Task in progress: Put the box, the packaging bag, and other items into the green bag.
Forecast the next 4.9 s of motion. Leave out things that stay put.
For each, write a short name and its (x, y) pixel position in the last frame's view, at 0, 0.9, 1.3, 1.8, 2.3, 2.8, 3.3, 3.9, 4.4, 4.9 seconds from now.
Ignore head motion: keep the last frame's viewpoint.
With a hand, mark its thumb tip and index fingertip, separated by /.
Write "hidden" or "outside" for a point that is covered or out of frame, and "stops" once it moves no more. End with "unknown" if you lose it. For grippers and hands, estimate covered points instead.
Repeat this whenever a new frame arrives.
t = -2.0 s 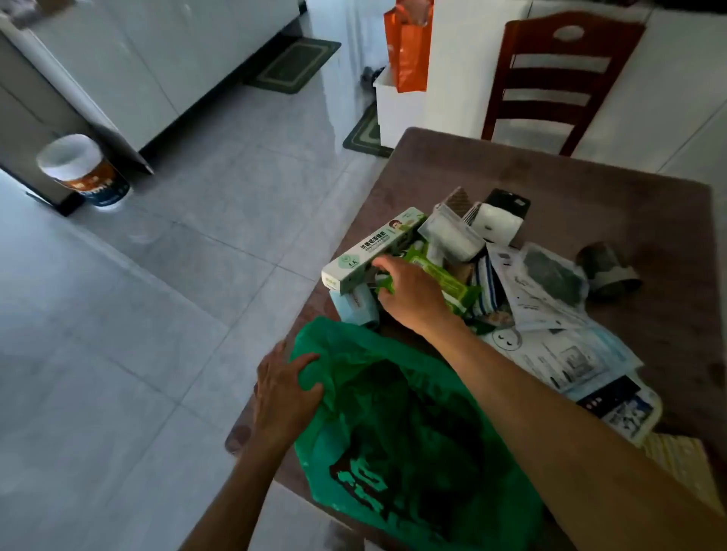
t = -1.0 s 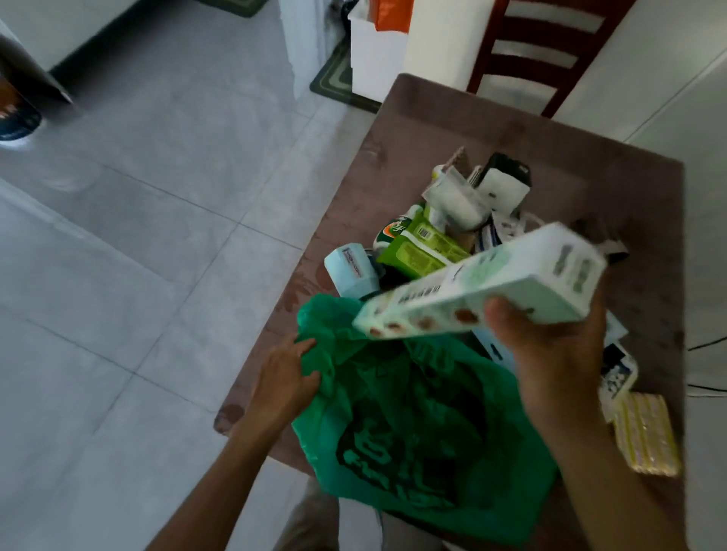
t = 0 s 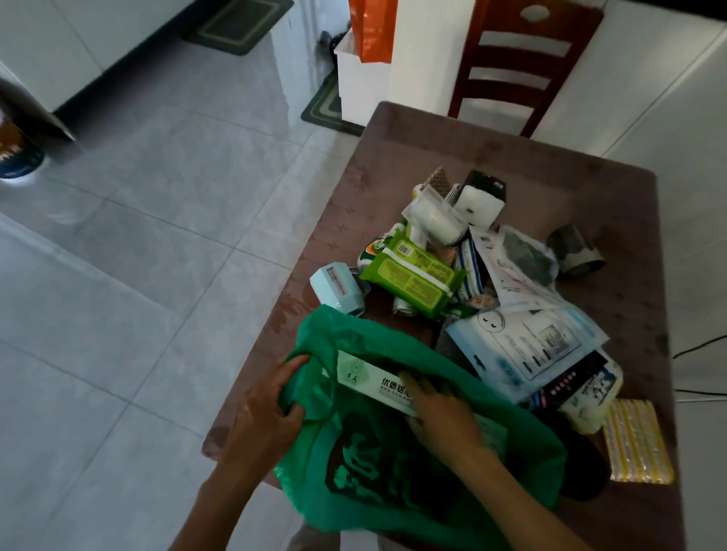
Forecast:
green plastic bag: (409, 432) (416, 417) (411, 426) (402, 417) (418, 425) (418, 418) (385, 439) (391, 414) (403, 409) (404, 415)
long white and green box: (415, 400) (430, 378) stops
lime green wipes pack: (413, 275) (410, 267) (422, 375) (367, 406) (378, 416) (378, 416) (378, 416) hidden hidden hidden
blue disposable gloves packet: (528, 343) (528, 343) (528, 343) (528, 343) (532, 338) (548, 331) (437, 412) (433, 442) (541, 484) (541, 484)
packaged black eye mask: hidden hidden hidden hidden hidden hidden (552, 357) (552, 357) (538, 353) (639, 356)
left hand: (301, 399)/(309, 353) (345, 356)/(346, 319) (313, 358)/(320, 320) (309, 371)/(329, 330) (334, 383)/(354, 344) (334, 380)/(349, 344) (310, 361)/(322, 325) (355, 419)/(351, 365) (365, 413)/(359, 346) (356, 392)/(346, 333)
right hand: (412, 417)/(405, 372) (411, 303)/(436, 251) (431, 422)/(429, 364) (385, 439)/(390, 399) (531, 386)/(516, 339) (545, 341)/(537, 345) (426, 332)/(422, 343) (416, 398)/(405, 376) (493, 374)/(499, 342) (574, 300)/(560, 316)

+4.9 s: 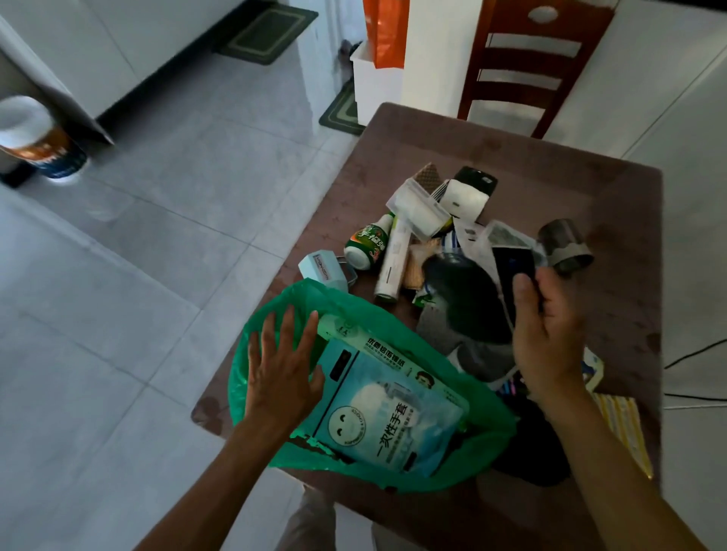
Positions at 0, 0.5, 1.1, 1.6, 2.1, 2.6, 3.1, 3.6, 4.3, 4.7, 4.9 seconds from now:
packaged black eye mask: (483, 298) (396, 405) (396, 405) (396, 405) (396, 405) (396, 405) (396, 405) (396, 405) (396, 405) hidden hidden
packaged black eye mask: (539, 362) (539, 362) (536, 316) (356, 391) (352, 402) (352, 402) (352, 402) (352, 402) (377, 410) (359, 388) (349, 375)
black plastic bundle: (534, 449) (534, 449) (534, 449) (534, 449) (534, 449) (527, 439) (372, 364) (302, 356) (303, 365) stops
white and blue tissue pack: hidden hidden (494, 359) (494, 359) (494, 359) (494, 359) (494, 359) (494, 359) (493, 349) (501, 342) (530, 325)
left hand: (321, 369)/(312, 312) (292, 360)/(303, 308) (314, 365)/(319, 332) (249, 325)/(255, 306) (340, 355)/(342, 333) (321, 366)/(320, 318) (270, 347)/(274, 304) (259, 359)/(268, 317) (361, 373)/(369, 364) (401, 443)/(405, 419) (378, 426)/(376, 411)
right hand: (510, 278)/(500, 295) (414, 326)/(409, 320) (538, 327)/(541, 322) (387, 375)/(387, 342) (497, 409)/(529, 374) (496, 457)/(525, 406) (363, 383)/(389, 331) (316, 390)/(310, 375) (470, 350)/(515, 337) (493, 344)/(542, 320) (510, 336)/(582, 288)

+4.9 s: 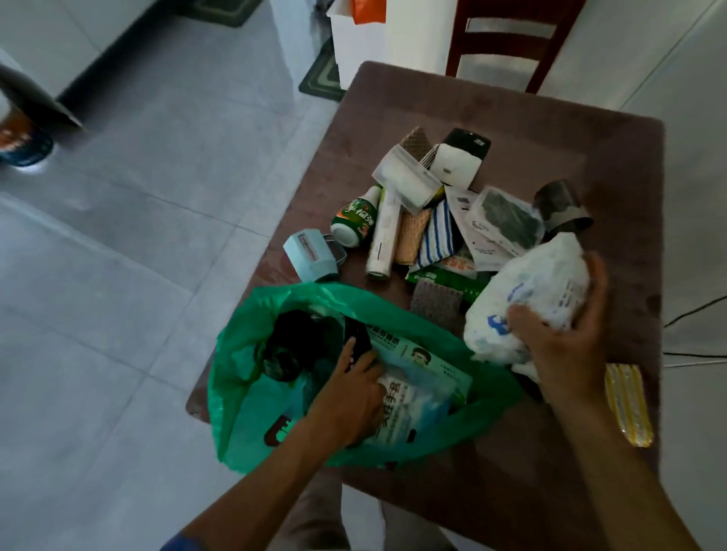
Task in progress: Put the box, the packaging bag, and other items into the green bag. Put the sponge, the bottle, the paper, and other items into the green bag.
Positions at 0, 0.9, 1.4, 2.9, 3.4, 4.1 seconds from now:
green plastic bag: (352, 381) (327, 382) (345, 377) (382, 365) (401, 399) (384, 404)
packaged black eye mask: (341, 358) (436, 425) stops
white and blue tissue pack: (527, 298) (382, 363) (359, 340) stops
white and yellow wipes pack: (560, 347) (560, 347) (556, 342) (422, 344) stops
yellow striped sponge: (628, 404) (628, 404) (628, 404) (628, 404) (632, 411) (656, 455)
left hand: (374, 407)/(371, 392) (394, 402)/(400, 364) (336, 399)/(357, 358) (415, 465)/(425, 392) (524, 493)/(501, 482) (305, 376)/(302, 340)
right hand: (507, 311)/(583, 256) (487, 351)/(503, 325) (534, 338)/(586, 335) (586, 392)/(580, 385) (624, 425)/(654, 413) (617, 459)/(677, 455)

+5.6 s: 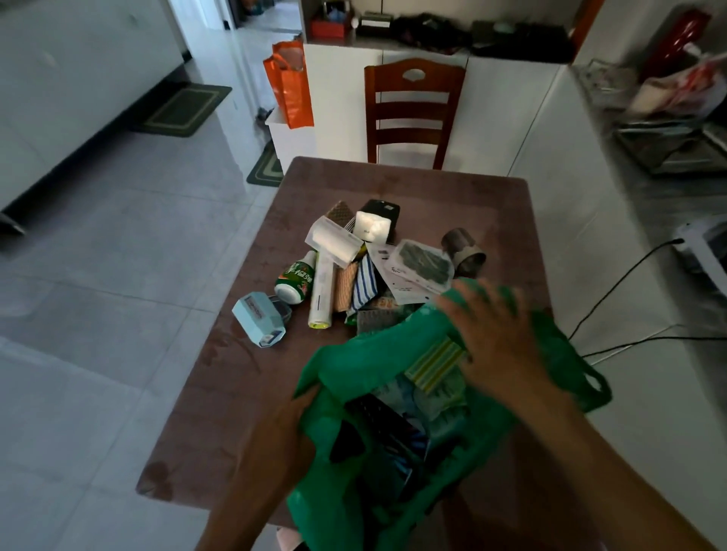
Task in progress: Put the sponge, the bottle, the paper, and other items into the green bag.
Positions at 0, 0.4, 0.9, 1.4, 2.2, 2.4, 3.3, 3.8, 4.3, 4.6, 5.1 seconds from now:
green plastic bag: (420, 409) (400, 420) (394, 405) (413, 422) (414, 418) (404, 425) (426, 413) (405, 402) (414, 407) (409, 414) (415, 415)
gray scouring sponge: (377, 322) (377, 322) (377, 322) (376, 325) (355, 419) stops
small bottle with yellow cap: (454, 324) (454, 324) (454, 324) (454, 324) (454, 324) (454, 324) (407, 393) (396, 381) stops
white packet with dark green pad: (423, 264) (423, 264) (423, 264) (423, 264) (423, 264) (423, 264) (423, 264) (421, 260) (448, 247) (442, 414) (412, 443)
left hand: (311, 431)/(321, 378) (291, 465)/(304, 387) (293, 367)/(316, 340) (303, 376)/(302, 337) (341, 370)/(340, 361) (388, 373)/(385, 357) (374, 354)/(376, 327) (360, 361)/(378, 326) (365, 338)/(371, 318) (367, 326)/(374, 310) (379, 345)/(385, 312)
right hand: (467, 356)/(442, 296) (424, 350)/(421, 326) (419, 314)/(422, 308) (370, 326)/(374, 310) (378, 333)/(373, 340) (436, 296)/(435, 297) (396, 373)/(406, 359) (406, 285)/(422, 268) (468, 260)/(464, 254) (466, 392)/(466, 406) (425, 324)/(421, 317)

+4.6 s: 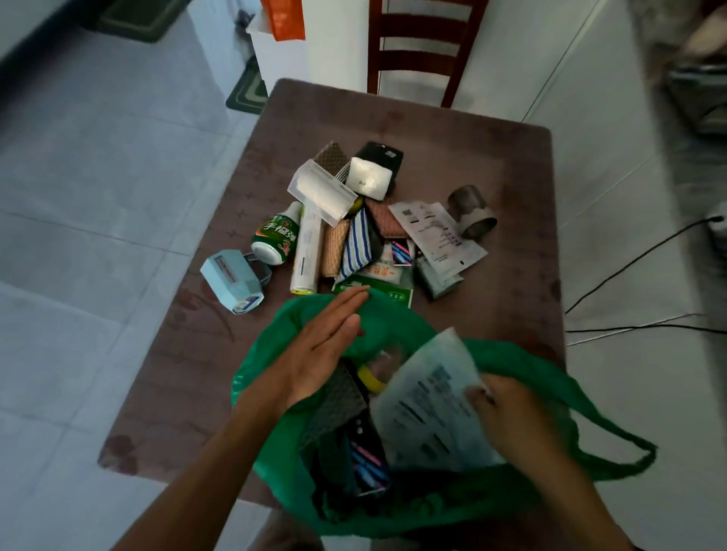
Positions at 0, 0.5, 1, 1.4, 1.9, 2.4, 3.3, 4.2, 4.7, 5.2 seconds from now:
green plastic bag: (403, 420) (410, 425) (394, 396) (412, 430) (384, 438) (475, 377) (466, 360) (462, 377) (454, 360) (490, 375)
white packet with dark green pad: (437, 409) (402, 438) (402, 438) (402, 438) hidden hidden hidden hidden hidden hidden
white packet with red pad: (437, 239) (437, 239) (426, 213) (411, 296) (462, 384) stops
clear bottle with white cap: (437, 277) (437, 277) (437, 277) (437, 277) (437, 277) (437, 277) (461, 229) (378, 471) stops
dark translucent cup: (471, 211) (471, 211) (471, 211) (471, 211) (471, 211) (471, 211) (471, 211) (471, 211) (464, 205) (459, 310)
left hand: (359, 312)/(369, 290) (372, 337)/(382, 295) (332, 349)/(337, 323) (315, 318)/(336, 261) (305, 422)/(310, 338) (385, 384)/(417, 331) (325, 328)/(343, 286) (394, 352)/(416, 308) (391, 330)/(414, 273) (406, 335)/(422, 260)
right hand: (468, 388)/(465, 402) (431, 316)/(427, 307) (438, 231)/(436, 241) (457, 287)/(453, 298) (458, 374)/(455, 349) (654, 284)/(636, 276) (446, 258)/(467, 207) (458, 224)/(455, 216) (451, 209)/(478, 198) (457, 353)/(467, 310)

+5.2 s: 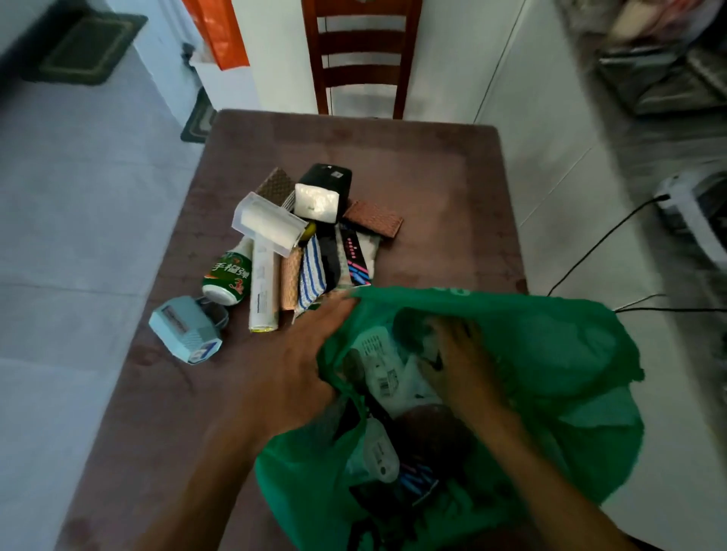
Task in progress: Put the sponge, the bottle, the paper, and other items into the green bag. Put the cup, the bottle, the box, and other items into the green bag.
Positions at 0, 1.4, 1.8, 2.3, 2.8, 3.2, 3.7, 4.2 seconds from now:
green plastic bag: (443, 415) (435, 438) (418, 419) (403, 422) (405, 447) (397, 468) (418, 461) (397, 461)
blue and white striped sponge: (312, 272) (410, 385) (394, 382) (394, 382) (394, 382) hidden hidden hidden
packaged black eye mask: (345, 256) (345, 256) (332, 261) (333, 240) (408, 398) (403, 395) (417, 422) (417, 422)
left hand: (352, 380)/(358, 296) (299, 395)/(328, 315) (313, 384)/(335, 314) (311, 375)/(330, 314) (277, 386)/(295, 309) (264, 493)/(292, 431) (306, 484)/(308, 447) (336, 479)/(269, 424)
right hand: (421, 381)/(425, 333) (429, 380)/(424, 347) (330, 251)/(330, 235) (351, 242)/(346, 248) (480, 491)/(439, 455) (446, 451)/(410, 403) (553, 438)/(552, 421) (527, 391)/(538, 347)

